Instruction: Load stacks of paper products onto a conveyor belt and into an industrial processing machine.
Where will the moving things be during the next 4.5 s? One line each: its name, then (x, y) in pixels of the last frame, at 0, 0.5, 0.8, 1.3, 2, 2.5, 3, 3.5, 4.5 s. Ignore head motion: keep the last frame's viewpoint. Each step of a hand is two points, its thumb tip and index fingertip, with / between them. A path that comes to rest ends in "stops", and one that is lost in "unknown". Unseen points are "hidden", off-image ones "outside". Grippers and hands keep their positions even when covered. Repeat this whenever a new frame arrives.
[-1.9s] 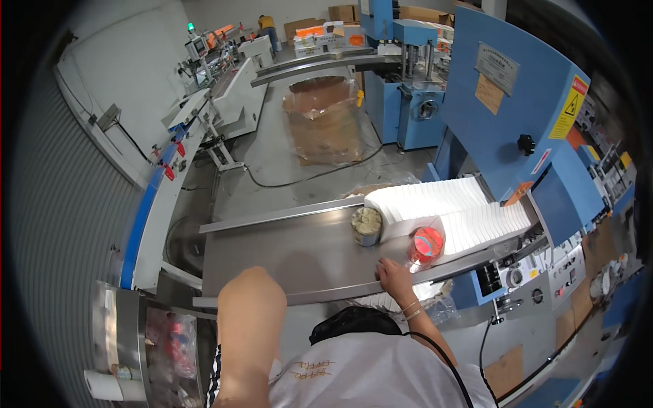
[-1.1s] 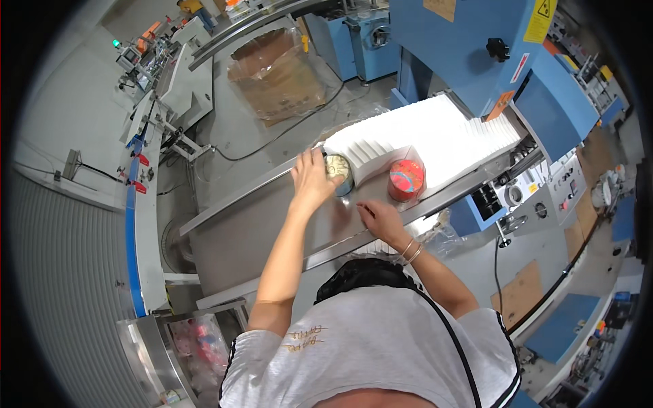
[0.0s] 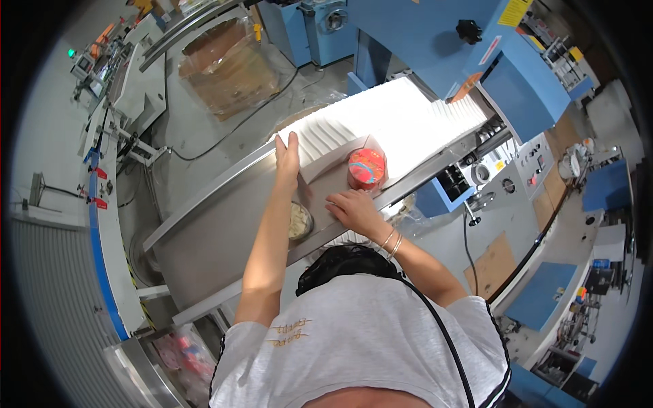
right hand: (329, 207)/(330, 203) (333, 205)/(338, 206) (331, 204)/(336, 206) (325, 202)/(334, 207) (334, 201)/(340, 204) (339, 201)/(346, 204) (339, 201)/(346, 204) (339, 201)/(345, 205) (336, 204)/(338, 204)

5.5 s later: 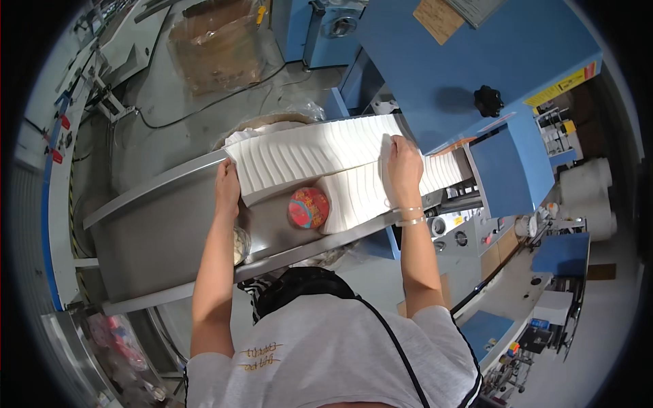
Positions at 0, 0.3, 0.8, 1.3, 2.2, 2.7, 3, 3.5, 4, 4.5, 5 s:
tin can with pale yellow top: (241, 246) (241, 246) (241, 246) (241, 246) (241, 246) (241, 246) (241, 246) (241, 246) (241, 246) (230, 245) (313, 157)
long row of white napkins: (314, 153) (313, 153) (314, 154) (313, 154) (306, 151) (306, 148) (302, 148) (212, 179) (199, 193) (211, 186) (208, 186)
left hand: (231, 163)/(233, 158) (233, 163)/(237, 159) (234, 161)/(238, 158) (237, 161)/(239, 158) (233, 160)/(238, 163) (249, 153)/(242, 153) (263, 157)/(240, 153) (169, 186)/(168, 178) (162, 198)/(159, 181) (161, 199)/(153, 184) (153, 203)/(148, 190)
right hand: (396, 145)/(394, 140) (391, 126)/(392, 127) (391, 123)/(394, 123) (395, 125)/(397, 122) (378, 120)/(387, 130) (357, 130)/(378, 143) (347, 132)/(369, 142) (251, 152)/(279, 162) (247, 181)/(276, 192) (226, 245)/(227, 217) (297, 151)/(322, 115)

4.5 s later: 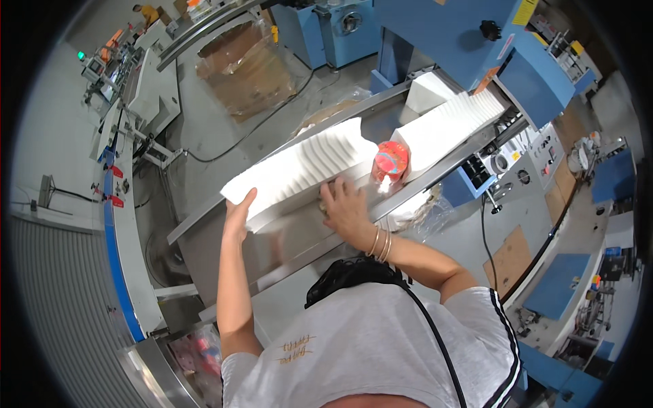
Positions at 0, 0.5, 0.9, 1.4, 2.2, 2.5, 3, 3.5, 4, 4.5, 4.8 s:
tin can with pale yellow top: (338, 202) (397, 95) (414, 95) (401, 115) (401, 115) hidden hidden hidden hidden hidden hidden
long row of white napkins: (299, 171) (294, 175) (294, 177) (280, 190) (253, 230) (231, 249) (159, 359) (164, 388) (157, 388) stops
left hand: (256, 190)/(239, 186) (246, 198)/(235, 194) (245, 197)/(236, 194) (235, 203)/(236, 200) (219, 275)/(216, 250) (204, 269)/(206, 259) (161, 381)/(165, 374) (174, 407)/outside (147, 352)/(142, 363) (153, 358)/(145, 357) (149, 356)/(145, 363)
right hand: (327, 215)/(327, 185) (373, 112)/(384, 78) (375, 103)/(382, 98) (306, 163)/(317, 145) (302, 208)/(308, 192) (262, 232)/(264, 206) (152, 335)/(150, 325) (150, 367)/(150, 364) (142, 349)/(148, 349) (144, 345)/(142, 347) (148, 345)/(147, 347)

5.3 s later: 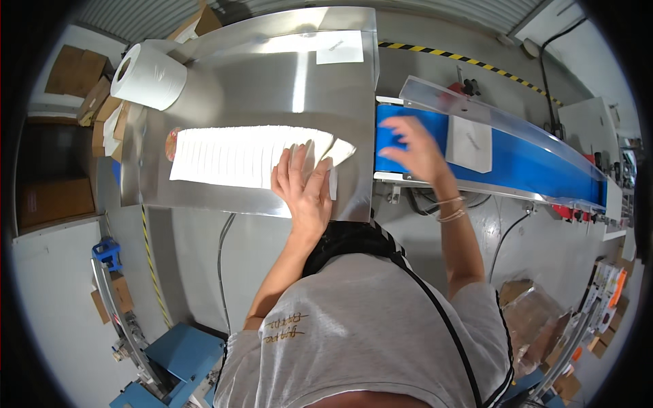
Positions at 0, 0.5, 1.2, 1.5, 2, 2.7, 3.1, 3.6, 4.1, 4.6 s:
long row of white napkins: (253, 156) (250, 155) (245, 154) (240, 152) (240, 155) (235, 153) (233, 151) (232, 152) (227, 152) (226, 154)
small white napkin stack: (342, 152) (429, 135) (584, 222) (584, 222) (584, 222) (584, 222) (584, 222) (584, 222) hidden hidden
small white napkin stack: hidden hidden (432, 140) (575, 191) (575, 191) (575, 191) (575, 191) (575, 191) (575, 191) hidden
small white napkin stack: hidden hidden hidden (317, 156) (421, 142) (524, 177) stops
small white napkin stack: hidden hidden hidden hidden hidden (410, 143) (445, 164) stops
small white napkin stack: hidden hidden hidden hidden hidden hidden (284, 196) (395, 136) (561, 189) (561, 189)
small white napkin stack: hidden hidden hidden hidden hidden hidden hidden hidden (251, 182) (416, 142)
left hand: (324, 175)/(325, 160) (315, 171)/(313, 155) (303, 171)/(303, 154) (303, 171)/(306, 156) (295, 169)/(293, 153) (286, 169)/(283, 152) (291, 171)/(292, 157) (276, 165)/(274, 149) (284, 170)/(284, 155) (269, 164)/(267, 150)
right hand: (385, 154)/(385, 124) (446, 126)/(454, 127) (436, 129)/(449, 127) (366, 153)/(365, 126) (437, 129)/(442, 131) (422, 126)/(430, 125) (325, 159)/(316, 134) (417, 115)/(424, 124) (320, 158)/(311, 133) (437, 125)/(450, 122)

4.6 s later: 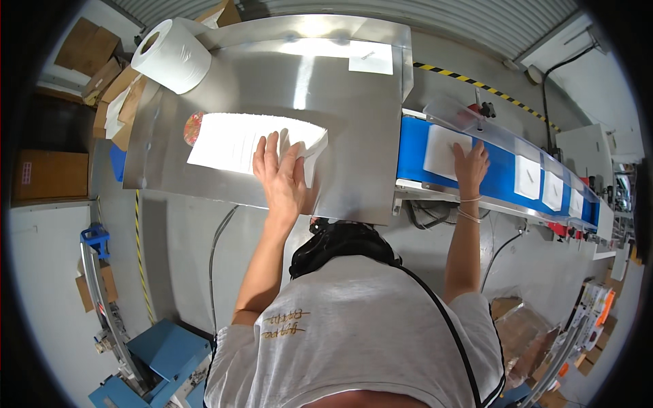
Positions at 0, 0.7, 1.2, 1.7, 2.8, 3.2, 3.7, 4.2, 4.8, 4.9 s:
long row of white napkins: (255, 144) (250, 141) (249, 143) (244, 143) (239, 141) (237, 141) (237, 140) (236, 139) (234, 135) (229, 138)
small white napkin stack: (447, 152) (531, 176) (531, 176) (531, 176) (531, 176) hidden hidden hidden hidden hidden
small white napkin stack: hidden (318, 146) (439, 144) (548, 187) (548, 187) (548, 187) (548, 187) (548, 187) hidden hidden
small white napkin stack: hidden hidden hidden (365, 143) (499, 165) stops
small white napkin stack: hidden hidden hidden hidden (424, 142) (541, 188) stops
small white napkin stack: hidden hidden hidden hidden (207, 136) (280, 151) (530, 179) stops
small white napkin stack: hidden hidden hidden hidden hidden hidden (272, 142) (380, 141) (467, 156) (467, 156)
small white napkin stack: hidden hidden hidden hidden hidden hidden hidden hidden (249, 141) (263, 146)
left hand: (298, 160)/(298, 145) (298, 159)/(292, 141) (288, 160)/(290, 147) (278, 161)/(275, 144) (272, 159)/(275, 146) (269, 158)/(260, 138) (263, 159)/(265, 147) (253, 154)/(251, 137) (262, 155)/(253, 134) (253, 153)/(244, 132)
right hand: (452, 141)/(463, 139) (328, 155)/(325, 134) (429, 138)/(445, 125) (384, 138)/(385, 131) (413, 135)/(432, 121) (330, 142)/(333, 130) (372, 141)/(377, 120) (396, 129)/(399, 131) (291, 146)/(291, 126) (313, 136)/(313, 125)

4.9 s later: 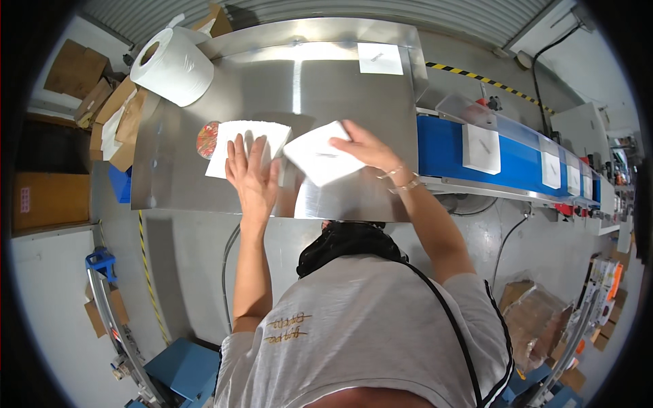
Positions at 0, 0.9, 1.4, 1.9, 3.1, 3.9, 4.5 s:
long row of white napkins: (248, 148) (245, 144) (245, 144) (240, 144) (248, 141) (236, 139) (368, 163)
small white napkin stack: (324, 153) (485, 148) (485, 148) (485, 148) (485, 148) hidden hidden
small white napkin stack: hidden (295, 140) (450, 136) (573, 167) (573, 167) (573, 167) hidden
small white napkin stack: hidden hidden hidden (311, 149) (539, 167) stops
small white napkin stack: hidden hidden hidden hidden (432, 138) (521, 158) (521, 158)
small white napkin stack: hidden hidden hidden hidden hidden (262, 143) (481, 150)
left hand: (274, 162)/(263, 140) (266, 162)/(257, 142) (258, 162)/(259, 147) (253, 160)/(243, 139) (247, 156)/(243, 138) (238, 158)/(219, 139) (353, 180)/(355, 158)
right hand: (334, 141)/(331, 129) (307, 147)/(308, 135) (434, 129)/(448, 117) (321, 139)/(324, 134) (436, 140)/(441, 129) (286, 137)/(290, 132) (482, 140)/(501, 134)

